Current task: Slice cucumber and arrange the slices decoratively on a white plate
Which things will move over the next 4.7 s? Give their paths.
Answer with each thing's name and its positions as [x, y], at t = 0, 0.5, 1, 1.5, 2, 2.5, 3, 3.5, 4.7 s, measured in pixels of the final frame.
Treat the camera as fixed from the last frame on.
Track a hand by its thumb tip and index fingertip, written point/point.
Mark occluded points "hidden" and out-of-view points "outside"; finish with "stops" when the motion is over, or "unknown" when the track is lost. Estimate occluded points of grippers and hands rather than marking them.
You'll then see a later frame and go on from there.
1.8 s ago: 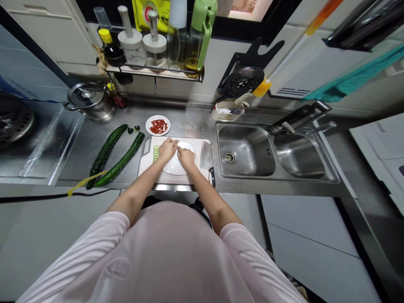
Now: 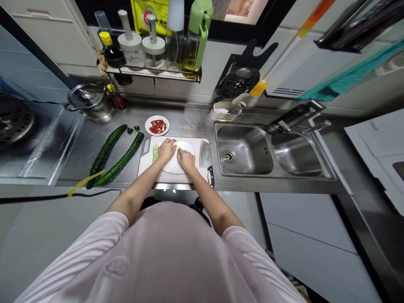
thin cucumber slice: hidden hidden [155, 160] [154, 161] [156, 161] [170, 163] [172, 162] stops
left hand: [175, 145]/[176, 141] [173, 154]/[174, 150] [153, 162]/[152, 160] [154, 164]/[152, 165] [156, 162]/[154, 161] [172, 167]/[170, 161] [168, 158]/[174, 168] [171, 161]/[172, 165] [174, 161]/[168, 157]
right hand: [179, 153]/[179, 151] [178, 159]/[178, 156] [180, 163]/[179, 160] [182, 163]/[180, 160] [180, 163]/[179, 159] [172, 165]/[172, 165] [175, 160]/[175, 162] stops

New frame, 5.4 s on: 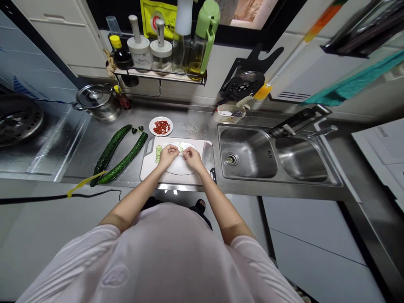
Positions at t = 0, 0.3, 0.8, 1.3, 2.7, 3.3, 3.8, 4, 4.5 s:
right hand: [184, 153]/[184, 154] [186, 147]/[184, 148] [185, 145]/[184, 145] [186, 145]/[184, 143] [184, 148]/[185, 147] stops

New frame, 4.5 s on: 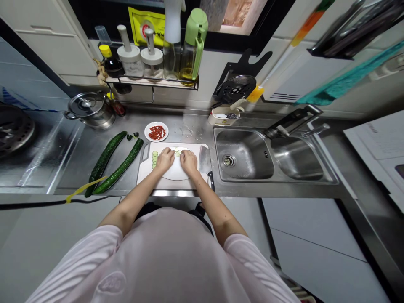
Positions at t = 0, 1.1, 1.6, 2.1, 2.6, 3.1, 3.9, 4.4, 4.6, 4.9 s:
thin cucumber slice: hidden [154, 166] [154, 165] [159, 166] [169, 167] [172, 166] [171, 164] [173, 165] stops
left hand: [173, 155]/[176, 153] [154, 169]/[152, 167] [153, 169]/[152, 169] [158, 167]/[154, 166] [169, 171]/[168, 166] [167, 163]/[173, 173] [172, 167]/[170, 165] [175, 169]/[170, 164] stops
right hand: [182, 155]/[182, 153] [187, 170]/[186, 167] [189, 171]/[187, 168] [185, 169]/[183, 166] [172, 169]/[168, 168] [175, 166]/[173, 166] [176, 167]/[174, 168] [177, 168]/[176, 169] stops

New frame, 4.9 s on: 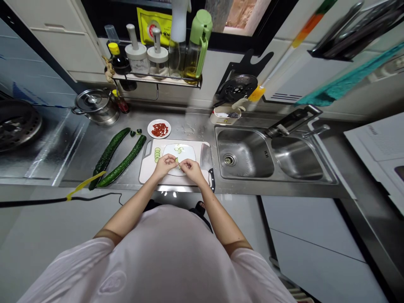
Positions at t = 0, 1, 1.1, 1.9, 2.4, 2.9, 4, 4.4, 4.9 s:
thin cucumber slice: [177, 161] [189, 162] [190, 162] [187, 159] stops
left hand: [179, 163]/[175, 160] [189, 162]/[189, 157] [188, 161]/[190, 157] [187, 159]/[187, 157] stops
right hand: [181, 164]/[180, 166] [192, 163]/[192, 164] [192, 163]/[193, 164] [188, 165]/[189, 163] [189, 163]/[190, 161] stops

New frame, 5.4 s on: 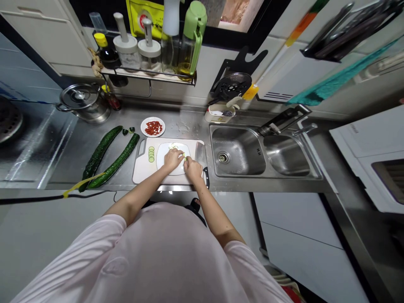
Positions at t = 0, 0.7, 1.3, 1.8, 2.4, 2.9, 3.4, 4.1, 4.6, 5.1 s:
thin cucumber slice: [151, 159] [151, 159] [151, 159] [151, 159] [151, 159] [151, 158] [156, 155] [166, 155] [166, 154] [162, 154]
left hand: [184, 156]/[183, 154] [183, 156]/[184, 155] [173, 168]/[174, 166] [149, 162]/[149, 160] [151, 160]/[148, 160] [151, 160]/[149, 160] [157, 156]/[153, 155] [167, 156]/[163, 150] [162, 154]/[170, 163] [161, 149]/[165, 158]
right hand: [186, 162]/[187, 159] [185, 161]/[187, 160] [186, 168]/[187, 166] [187, 169]/[187, 168] [189, 170]/[188, 169] [190, 169]/[189, 167] [188, 163]/[186, 161] [169, 153]/[167, 154] [170, 151]/[169, 154] [165, 152]/[165, 154]

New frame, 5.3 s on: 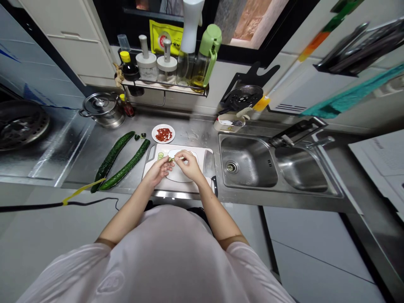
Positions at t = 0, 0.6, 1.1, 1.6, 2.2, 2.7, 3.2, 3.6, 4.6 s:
thin cucumber slice: [170, 159] [170, 158] [172, 161] [175, 164] [183, 164] [190, 163] stops
left hand: [170, 156]/[172, 160] [174, 161]/[169, 157] [175, 164]/[171, 160] [176, 167]/[173, 161] [181, 164]/[179, 162] [189, 164]/[186, 162] [190, 165]/[190, 164] stops
right hand: [176, 158]/[176, 161] [177, 159]/[176, 161] [178, 163]/[178, 165] [179, 165]/[179, 167] [187, 162]/[186, 164] [193, 161]/[194, 162] [196, 163]/[196, 164] [195, 163]/[196, 163] [197, 163]/[200, 164]

